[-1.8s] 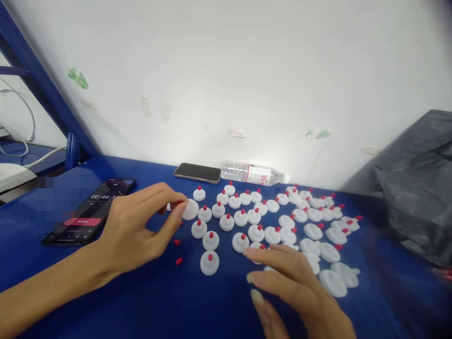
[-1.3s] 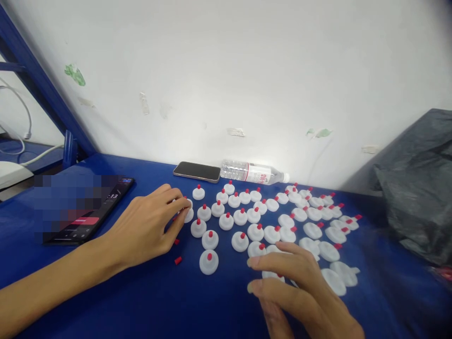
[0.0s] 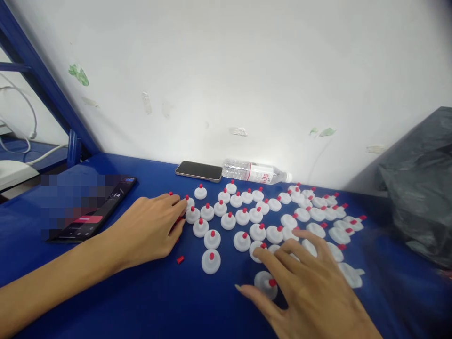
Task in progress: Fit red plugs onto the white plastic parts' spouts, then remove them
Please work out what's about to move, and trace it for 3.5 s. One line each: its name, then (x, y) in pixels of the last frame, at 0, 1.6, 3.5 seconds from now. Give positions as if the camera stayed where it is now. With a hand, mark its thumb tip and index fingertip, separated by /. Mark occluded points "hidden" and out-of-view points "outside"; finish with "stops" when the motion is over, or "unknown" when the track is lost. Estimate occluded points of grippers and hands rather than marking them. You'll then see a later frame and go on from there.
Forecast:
left hand: (179, 214)/(179, 221) (201, 286)/(226, 277) (207, 277)/(229, 271)
right hand: (244, 278)/(254, 256) (255, 285)/(242, 259) (261, 280)/(248, 273)

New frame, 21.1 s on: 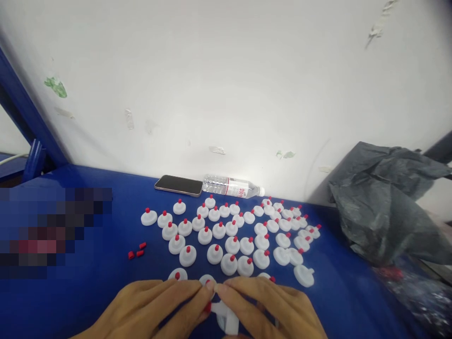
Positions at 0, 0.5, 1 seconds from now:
white plastic spouted part: (227, 315) (259, 285) (283, 263)

